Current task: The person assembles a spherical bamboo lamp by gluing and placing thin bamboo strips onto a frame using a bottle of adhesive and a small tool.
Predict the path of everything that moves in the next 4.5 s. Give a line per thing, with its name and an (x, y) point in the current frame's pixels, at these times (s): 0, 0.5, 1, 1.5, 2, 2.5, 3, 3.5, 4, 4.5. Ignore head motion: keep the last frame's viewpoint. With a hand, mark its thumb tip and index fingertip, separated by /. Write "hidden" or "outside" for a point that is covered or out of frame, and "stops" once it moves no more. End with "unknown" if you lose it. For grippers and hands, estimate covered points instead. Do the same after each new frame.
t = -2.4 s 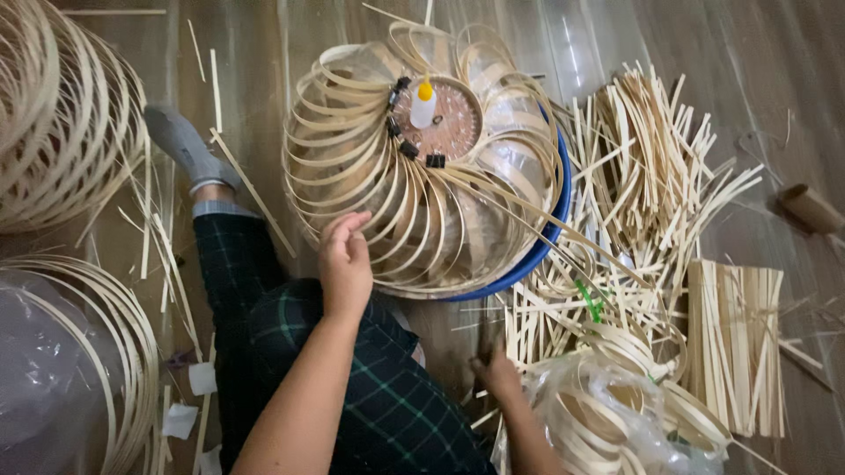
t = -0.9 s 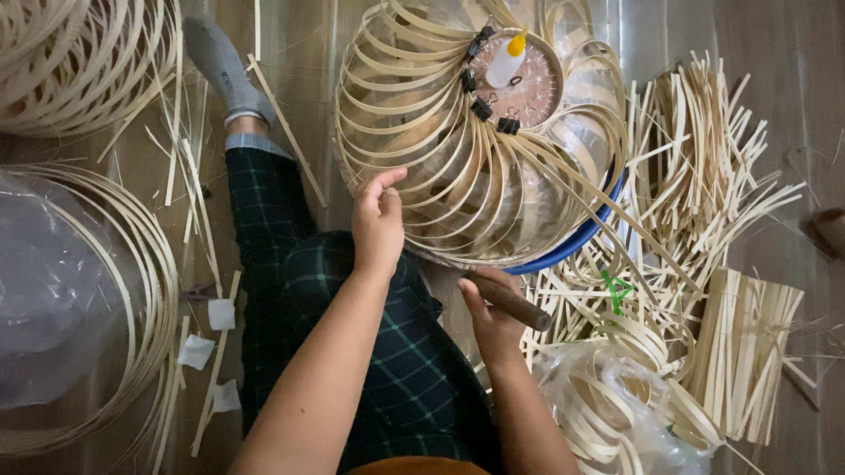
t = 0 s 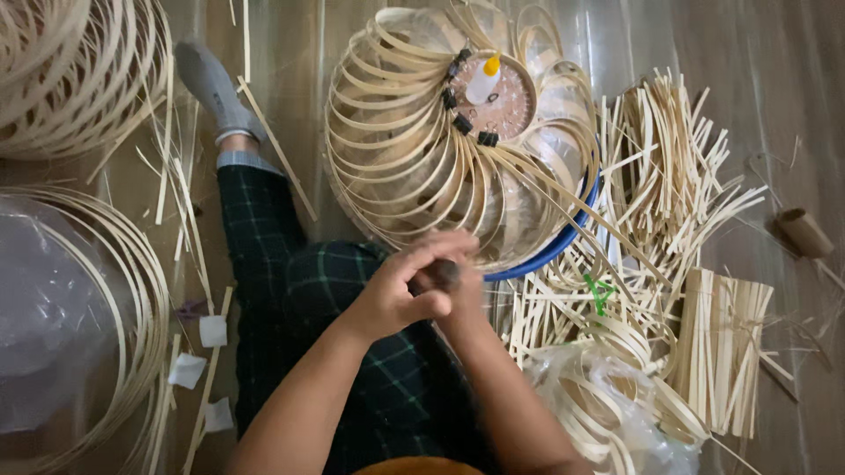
wooden-handled knife: (446, 272) (440, 275) (350, 240) (419, 237) (374, 230) (367, 235) (366, 238) (406, 256) (419, 268) (503, 275)
left hand: (437, 311)/(464, 252) (415, 256)/(421, 217) (376, 212)/(385, 198) (457, 238)/(471, 230) (401, 203)/(409, 191) (390, 205)/(393, 193) (389, 207)/(394, 195) (431, 227)/(431, 214) (449, 244)/(455, 232) (444, 249)/(439, 214)
right hand: (423, 272)/(431, 255) (410, 269)/(417, 254) (506, 250)/(518, 227) (545, 287)/(553, 270) (475, 312)/(479, 297) (451, 274)/(451, 271) (454, 277)/(451, 274) (458, 278)/(457, 273) (455, 277)/(455, 273) (459, 267)/(461, 260)

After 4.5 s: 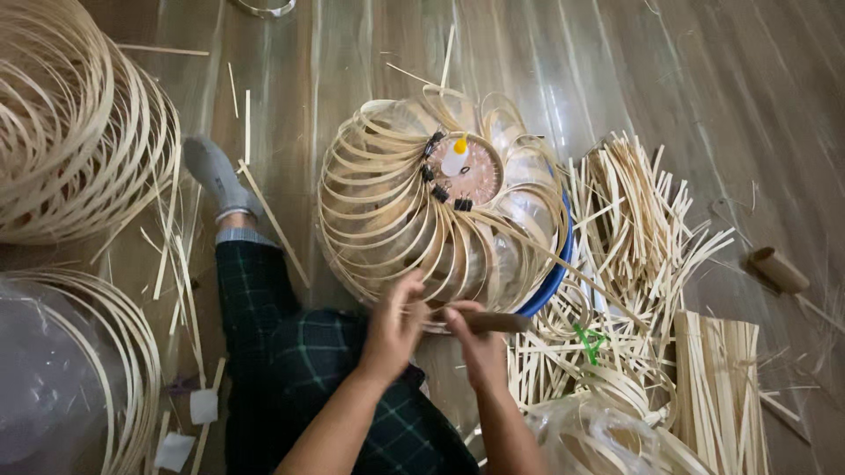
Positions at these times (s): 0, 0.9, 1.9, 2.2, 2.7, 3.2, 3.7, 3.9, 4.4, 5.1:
wooden-handled knife: (486, 321) (533, 361) (499, 347) (489, 331) (490, 317) (475, 305) (448, 312) (461, 311) (451, 330) (420, 304)
round bamboo lamp frame with clips: (444, 208) (444, 208) (444, 208) (444, 208) (441, 198) (442, 197) (448, 192) stops
left hand: (426, 299)/(420, 267) (399, 280)/(380, 256) (402, 279)/(389, 255) (407, 292)/(401, 272) (431, 325)/(413, 302) (422, 312)/(416, 295) (417, 301)/(436, 293) (431, 328)/(416, 291) (481, 342)/(493, 329) (443, 277)/(449, 271)
right hand: (444, 315)/(446, 309) (488, 354)/(492, 343) (465, 341)/(473, 329) (455, 322)/(460, 314) (454, 316)/(460, 304) (441, 303)/(447, 300) (421, 310)/(428, 300) (430, 313)/(432, 308) (524, 300)/(545, 272) (473, 322)/(478, 323)

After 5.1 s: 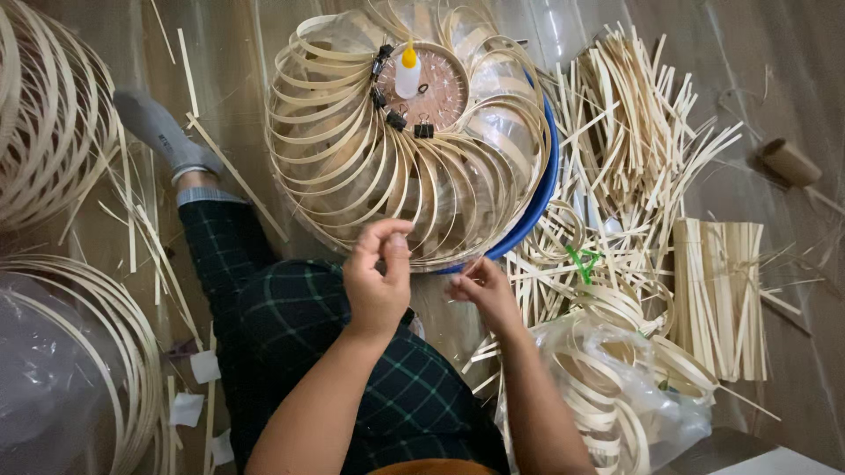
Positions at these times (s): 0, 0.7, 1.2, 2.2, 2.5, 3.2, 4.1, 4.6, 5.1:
wooden-handled knife: (380, 267) (382, 263) (420, 294) (526, 249) (527, 240) (528, 209) (547, 221) (552, 208) (542, 234)
round bamboo lamp frame with clips: (409, 135) (409, 135) (409, 135) (394, 144) (400, 149) (404, 152) (414, 154) (416, 153) (419, 159)
left hand: (401, 235)/(408, 226) (398, 235)/(403, 225) (452, 271)/(459, 264) (405, 243)/(387, 205) (409, 246)/(387, 201) (411, 244)/(386, 205) (405, 240)/(392, 214) (406, 245)/(389, 208) (413, 259)/(386, 209)
right hand: (457, 274)/(463, 274) (439, 264)/(447, 265) (450, 277)/(457, 271) (503, 243)/(500, 240) (512, 228)/(516, 224) (524, 192)/(515, 202) (531, 214)/(532, 217) (536, 209)/(540, 226) (534, 217)/(531, 229)

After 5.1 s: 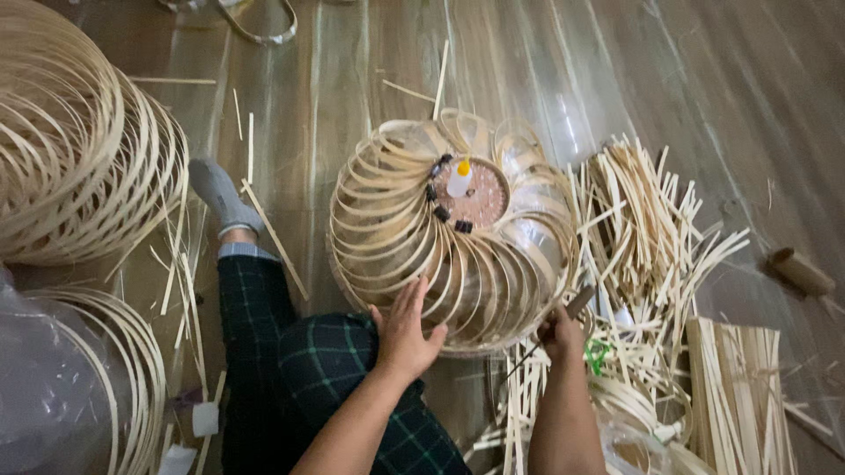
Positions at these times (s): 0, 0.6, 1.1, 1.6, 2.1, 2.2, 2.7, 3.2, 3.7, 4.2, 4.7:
wooden-handled knife: (565, 317) (527, 344) (561, 307) (526, 341) (553, 326) (551, 328) (520, 373) (482, 396) stops
round bamboo lamp frame with clips: (453, 235) (443, 232) (446, 229) (447, 224) (439, 229) (438, 232) (440, 227) (468, 227) (459, 218) (446, 227) (439, 239)
left hand: (442, 328)/(422, 278) (405, 287)/(387, 242) (439, 337)/(427, 294) (437, 318)/(404, 263) (414, 297)/(407, 267) (419, 299)/(418, 270) (425, 309)/(423, 267) (426, 300)/(422, 268) (419, 297)/(414, 266) stops
right hand: (555, 298)/(551, 309) (511, 329)/(503, 329) (544, 297)/(539, 302) (520, 317)/(517, 319) (531, 317)/(526, 314) (528, 315)/(522, 315) (499, 364)/(495, 368) (515, 372)/(517, 372) (532, 377)/(538, 352) (537, 399)/(537, 389) (543, 394)/(543, 391)

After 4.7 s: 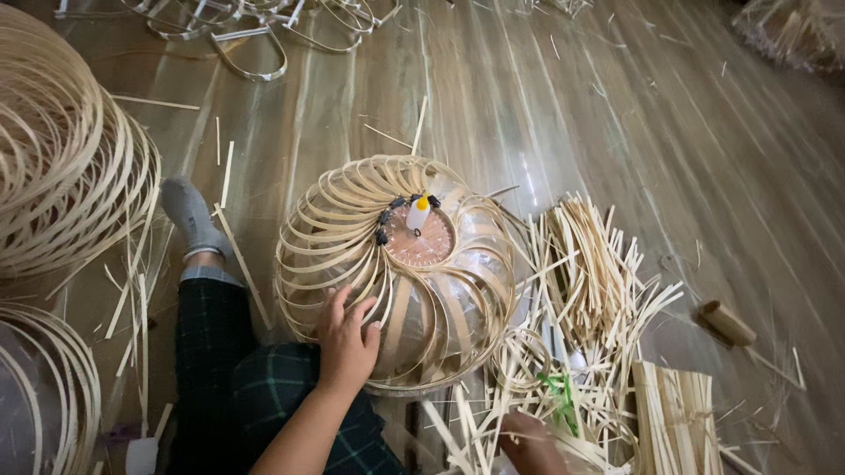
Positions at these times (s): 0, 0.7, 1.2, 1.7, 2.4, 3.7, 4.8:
left hand: (376, 325)/(371, 299) (379, 323)/(376, 298) (378, 327)/(375, 303) (380, 327)/(377, 304) (383, 337)/(382, 313) (382, 327)/(381, 306) (404, 347)/(415, 341)
right hand: (496, 437)/(497, 434) (578, 425)/(584, 415) (536, 433)/(538, 429) (495, 426)/(496, 432) (450, 457)/(443, 465) (542, 450)/(533, 443) (435, 358)/(426, 340)

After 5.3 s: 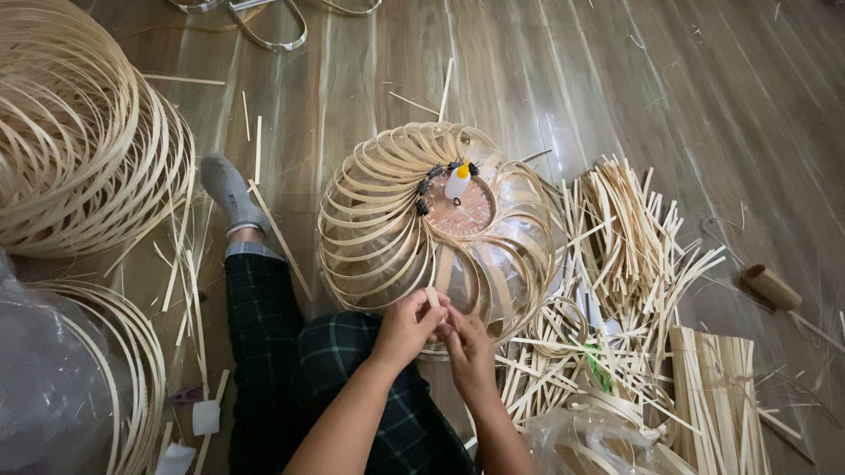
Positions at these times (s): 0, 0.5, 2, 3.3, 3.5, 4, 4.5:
small bunch of thin bamboo strips: (441, 314) (445, 317) (458, 356) (468, 360) (465, 321) (487, 280) (480, 267)
left hand: (441, 310)/(447, 305) (448, 311)/(450, 305) (426, 286)/(428, 284) (436, 283)/(436, 278) (451, 281)/(451, 275) (443, 275)/(450, 253) (460, 284)/(458, 256)
right hand: (445, 327)/(443, 305) (450, 336)/(441, 330) (534, 351)/(532, 353) (530, 355)/(530, 341) (474, 349)/(468, 337) (497, 299)/(502, 293) (492, 290)/(496, 282)

